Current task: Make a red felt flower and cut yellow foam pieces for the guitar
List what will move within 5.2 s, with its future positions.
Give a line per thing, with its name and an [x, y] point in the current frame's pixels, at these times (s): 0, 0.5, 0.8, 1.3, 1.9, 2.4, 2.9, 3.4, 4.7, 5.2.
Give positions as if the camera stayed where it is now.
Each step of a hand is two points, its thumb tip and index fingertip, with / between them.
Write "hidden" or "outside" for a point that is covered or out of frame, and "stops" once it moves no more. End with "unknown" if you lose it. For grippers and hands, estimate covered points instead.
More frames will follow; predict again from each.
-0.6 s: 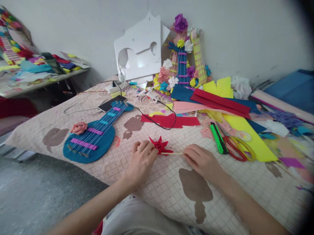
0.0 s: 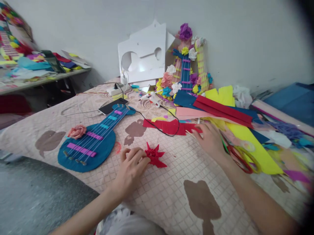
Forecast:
white hot glue gun: [153, 99] [149, 96] [164, 84] [190, 123] [167, 161] [164, 163] [163, 163] [168, 167] [178, 159] [185, 156]
left hand: [148, 160]/[151, 162] [144, 160]/[149, 163] [144, 161]/[148, 162] [144, 160]/[148, 162] [145, 160]/[147, 163] [145, 160]/[147, 163] [145, 160]/[146, 163] [145, 160]/[146, 163] [146, 158]/[149, 159] [148, 157]/[150, 144]
right hand: [193, 130]/[193, 128] [151, 104]/[153, 101] [161, 93]/[162, 92] [189, 134]/[192, 139] [176, 170]/[179, 174] [175, 172]/[176, 175] [174, 171]/[179, 176] [179, 175]/[175, 173] [184, 168]/[181, 167] [188, 166]/[188, 168]

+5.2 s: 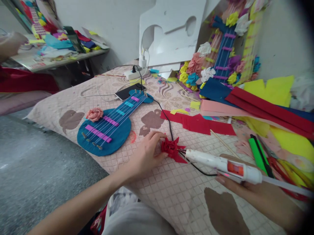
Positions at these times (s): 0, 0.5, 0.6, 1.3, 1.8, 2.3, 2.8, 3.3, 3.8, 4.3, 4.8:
white hot glue gun: [227, 168] [221, 105] [210, 96] [185, 93] [188, 94] [183, 95] stops
right hand: [217, 175]/[216, 177] [212, 113]/[212, 122] [203, 103]/[202, 110] [180, 101]/[183, 100] [185, 106]/[189, 97] [183, 106]/[184, 102] [188, 102]/[190, 96] [174, 134]/[168, 135] [176, 133]/[180, 134] [186, 148]/[190, 150] [228, 123]/[228, 125]

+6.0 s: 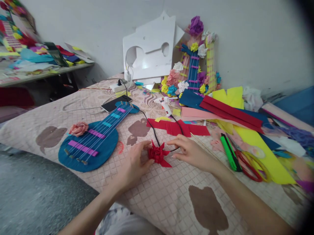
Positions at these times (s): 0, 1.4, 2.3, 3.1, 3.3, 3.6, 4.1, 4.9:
right hand: [173, 153]/[167, 146] [197, 128]/[196, 136] [163, 164]/[164, 162] [167, 158]/[168, 161] [171, 153]/[173, 157] [211, 128]/[213, 129] [245, 114]/[251, 118] [166, 157]/[165, 160]

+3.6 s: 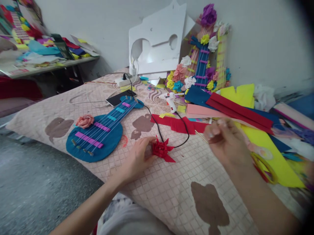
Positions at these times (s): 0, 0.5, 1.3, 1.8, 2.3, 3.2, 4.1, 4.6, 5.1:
left hand: [154, 155]/[157, 141] [156, 154]/[158, 140] [157, 153]/[158, 139] [157, 153]/[158, 139] [157, 153]/[158, 139] [157, 154]/[157, 139] [168, 143]/[168, 130] [209, 128]/[206, 128] [201, 109]/[199, 118]
right hand: [221, 125]/[222, 126] [258, 112]/[265, 116] [170, 152]/[169, 156] [185, 142]/[187, 145] [172, 153]/[167, 154] [180, 156]/[177, 153] [231, 128]/[206, 127] [248, 131]/[217, 125] [248, 130]/[218, 124]

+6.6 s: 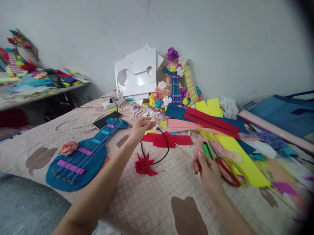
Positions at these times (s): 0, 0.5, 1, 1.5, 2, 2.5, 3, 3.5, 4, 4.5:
red felt flower: [144, 166] [144, 166] [144, 166] [144, 166] [144, 166] [144, 166] [144, 166] [144, 166] [144, 166] [166, 178]
thin wooden stick: [186, 153] [186, 153] [186, 153] [186, 153] [186, 153] [185, 153] [182, 156] [154, 166] [178, 171] [186, 163]
left hand: [154, 121]/[152, 120] [142, 117]/[144, 124] [142, 116]/[142, 119] [138, 99]/[138, 107] [143, 105]/[142, 100] [142, 129]/[142, 126] [136, 166]/[134, 151] [139, 174]/[139, 152] [145, 167]/[147, 154] [161, 170]/[167, 163]

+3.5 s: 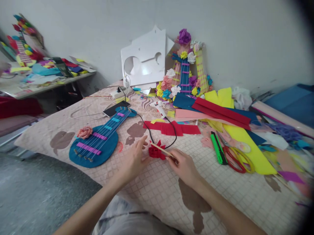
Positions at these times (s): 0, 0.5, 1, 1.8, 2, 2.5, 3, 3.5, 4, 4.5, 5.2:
red felt flower: [157, 151] [157, 151] [174, 161] [174, 160] [174, 160] [176, 161] [173, 157] stops
thin wooden stick: [163, 151] [186, 156] [194, 150] [193, 152] [194, 152] [181, 171] [185, 170] [181, 172] [187, 170] [186, 170] [186, 173]
left hand: [149, 157]/[149, 137] [155, 151]/[157, 140] [170, 154]/[176, 148] [174, 138]/[174, 133] [168, 139]/[167, 134] [179, 177]/[179, 165] [181, 174]/[183, 173] [175, 175]/[178, 171] [180, 175]/[184, 172] [181, 176]/[184, 172] [182, 177]/[184, 176]
right hand: [169, 157]/[168, 160] [189, 158]/[186, 159] [196, 150]/[194, 153] [195, 153]/[194, 155] [196, 156]/[193, 156] [189, 173]/[187, 173] [188, 172]/[186, 173] [185, 174]/[183, 173] [188, 171]/[186, 172] [189, 171]/[186, 172] [189, 172]/[187, 175]

